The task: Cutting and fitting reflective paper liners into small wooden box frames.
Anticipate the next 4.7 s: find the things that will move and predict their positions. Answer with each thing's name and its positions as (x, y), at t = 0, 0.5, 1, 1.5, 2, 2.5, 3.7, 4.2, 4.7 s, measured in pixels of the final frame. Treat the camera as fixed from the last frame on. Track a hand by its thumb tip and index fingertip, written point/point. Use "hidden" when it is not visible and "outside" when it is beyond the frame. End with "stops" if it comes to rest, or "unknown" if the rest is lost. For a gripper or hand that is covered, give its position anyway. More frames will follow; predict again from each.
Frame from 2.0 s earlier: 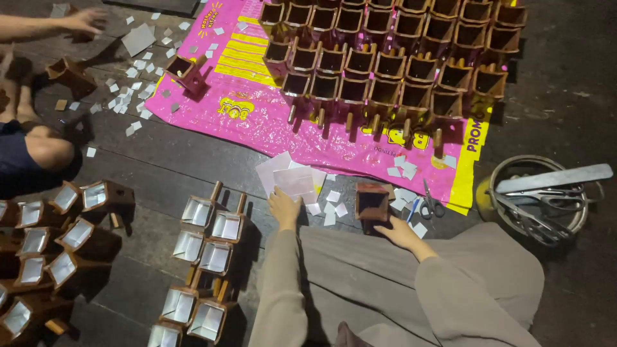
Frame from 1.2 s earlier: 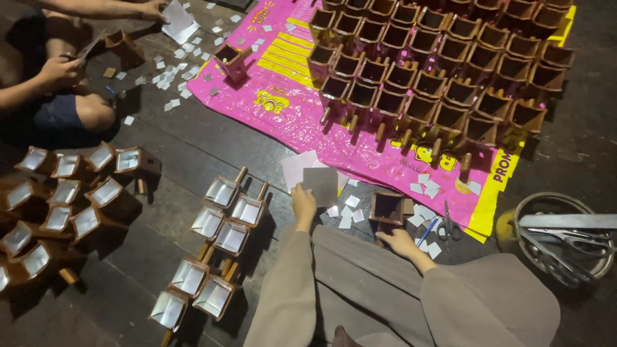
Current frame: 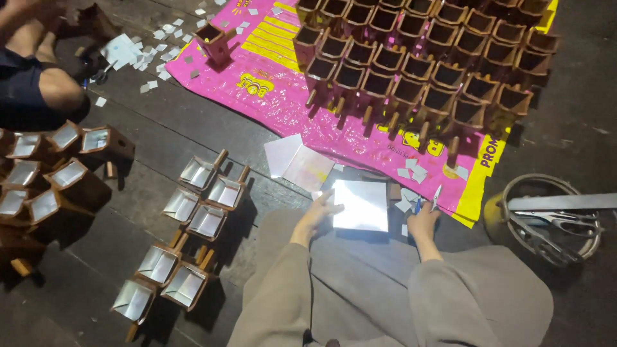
square reflective sheet: (361, 205) (366, 206) (369, 207) (370, 204) (375, 200) (372, 199) (383, 200) stops
blue pencil: (417, 206) (418, 204) (423, 191) (456, 205) (436, 202) (438, 199) (436, 203) (452, 207) (418, 202)
left hand: (344, 204)/(333, 188) (344, 203)/(344, 200) (349, 207)/(343, 201) (357, 198)/(348, 187) (364, 189)/(351, 180) (361, 193)/(349, 180) (369, 190)/(357, 182) stops
right hand: (414, 216)/(421, 205) (419, 208)/(415, 200) (436, 201)/(435, 193) (445, 191)/(443, 194) (430, 184)/(425, 182) (430, 177)/(423, 179) (425, 179)/(418, 181) (423, 178)/(413, 180) (402, 188)/(404, 184)

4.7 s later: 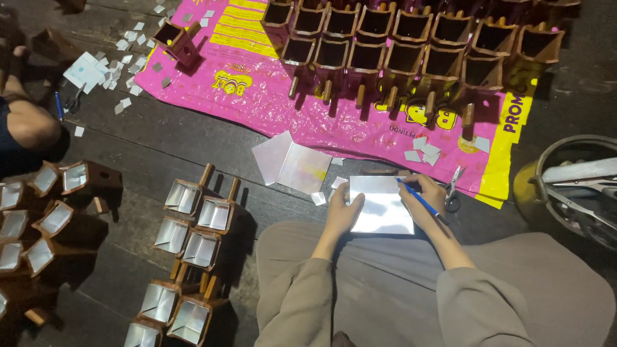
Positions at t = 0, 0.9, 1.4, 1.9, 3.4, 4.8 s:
blue pencil: (422, 201) (442, 202) (422, 195) (404, 193) (410, 197) (420, 206)
right hand: (402, 187)/(404, 182) (412, 180)/(414, 178) (401, 178)/(401, 172) (391, 183)/(388, 180) (406, 190)/(402, 192) (407, 191)/(402, 192)

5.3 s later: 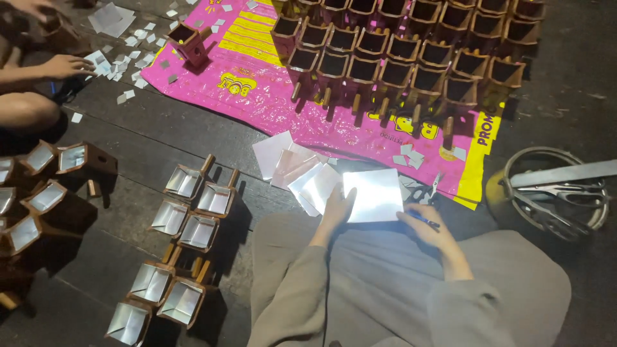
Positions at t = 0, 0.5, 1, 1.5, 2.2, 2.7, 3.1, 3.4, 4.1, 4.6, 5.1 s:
square reflective sheet: (373, 196) (403, 183) (404, 176) (409, 180) (409, 190) (406, 190) (378, 213) (363, 225) stops
blue pencil: (427, 222) (456, 206) (457, 206) (462, 209) (466, 221) (464, 220) (429, 199) (414, 211) (429, 200) (416, 222) (419, 232)
scored reflective sheet: (320, 188) (320, 188) (320, 188) (320, 188) (306, 196) (294, 193) (295, 199) stops
left hand: (357, 187)/(341, 183) (361, 205)/(349, 167) (370, 201)/(347, 161) (378, 209)/(347, 188) (328, 196)/(327, 178) (324, 202)/(306, 181) (329, 187)/(324, 179) (350, 205)/(344, 196) (350, 216)/(350, 203) stops
right hand: (400, 212)/(401, 214) (441, 184)/(442, 184) (443, 183)/(439, 184) (446, 184)/(441, 183) (449, 191)/(443, 189) (446, 191)/(443, 189) (408, 190)/(406, 191) (394, 207)/(392, 206) (432, 187)/(418, 187) (400, 205)/(400, 197) (388, 214)/(390, 212)

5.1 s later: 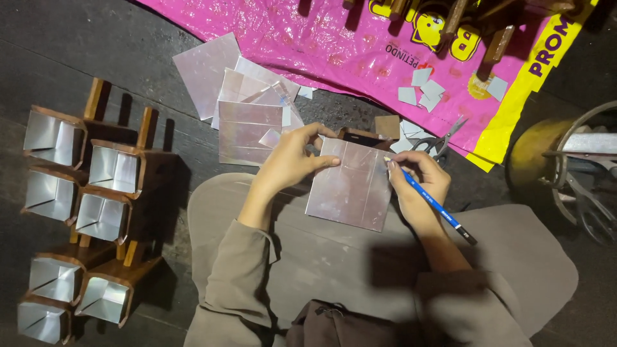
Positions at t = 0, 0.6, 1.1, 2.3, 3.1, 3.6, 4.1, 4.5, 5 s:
square reflective sheet: (350, 184) (351, 188) (352, 190) (357, 195) (357, 126) (413, 101) (421, 107) (405, 127) (367, 166)
small wooden box frame: (364, 138) (364, 138) (364, 138) (364, 138) (364, 138) (355, 168) (347, 156) (353, 165) (353, 138)
blue pencil: (432, 201) (426, 196) (437, 188) (395, 182) (446, 161) (482, 175) (485, 175) (486, 171) (475, 148)
left hand: (335, 163)/(332, 139) (336, 165)/(333, 142) (336, 167)/(332, 146) (338, 171)/(335, 149) (318, 132)/(305, 111) (363, 165)/(343, 102) (330, 146)/(327, 129) (340, 156)/(330, 134) (297, 108)/(332, 118)
right hand: (392, 164)/(396, 162) (388, 162)/(393, 164) (392, 163)/(398, 165) (369, 167)/(366, 164) (434, 131)/(421, 135) (464, 127)/(461, 132) (471, 127)/(467, 134) (460, 130)/(459, 138) (417, 146)/(420, 156)

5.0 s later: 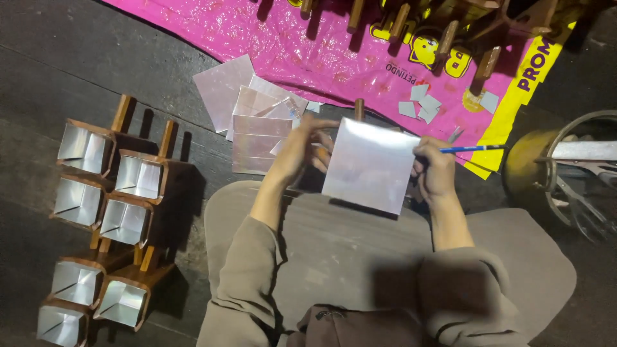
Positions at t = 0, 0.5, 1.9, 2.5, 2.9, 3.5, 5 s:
square reflective sheet: (370, 167) (363, 178) (363, 179) (362, 180) (363, 183) (364, 182) (368, 121)
blue pencil: (470, 148) (437, 149) (424, 179) (425, 171) (412, 173) (395, 178) (440, 160)
left hand: (306, 112)/(337, 122) (334, 158)/(334, 142) (340, 157)/(338, 140) (339, 158)/(336, 142) (342, 160)/(338, 144) (343, 160)/(340, 145) (326, 122)/(313, 113)
right hand: (417, 147)/(420, 157) (401, 159)/(403, 165) (402, 161)/(399, 156) (396, 159)/(394, 153) (384, 163)/(386, 154) (376, 160)/(365, 159) (412, 136)/(413, 133)

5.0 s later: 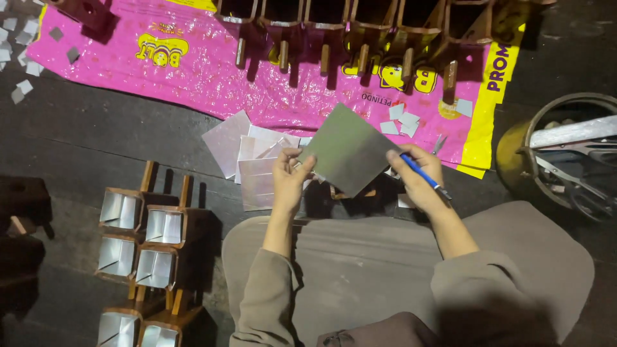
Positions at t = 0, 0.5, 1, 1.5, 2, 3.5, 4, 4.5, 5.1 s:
square reflective sheet: (349, 150) (372, 136) (356, 176) (361, 190) (358, 194) (355, 197) stops
small wooden box frame: (353, 191) (345, 182) (348, 169) (350, 156) stops
blue pencil: (422, 174) (441, 167) (426, 165) (410, 167) (404, 169) (416, 193) (410, 193) stops
left hand: (313, 156)/(302, 151) (331, 170)/(321, 158) (325, 172)/(325, 169) (328, 168)/(323, 160) (331, 178)/(323, 164) (333, 179)/(328, 163) stops
right hand: (391, 156)/(392, 154) (419, 139)/(422, 145) (394, 151)/(392, 153) (384, 154)/(380, 158) (382, 162)/(380, 166) (390, 173)/(390, 165) (385, 180)/(383, 176) stops

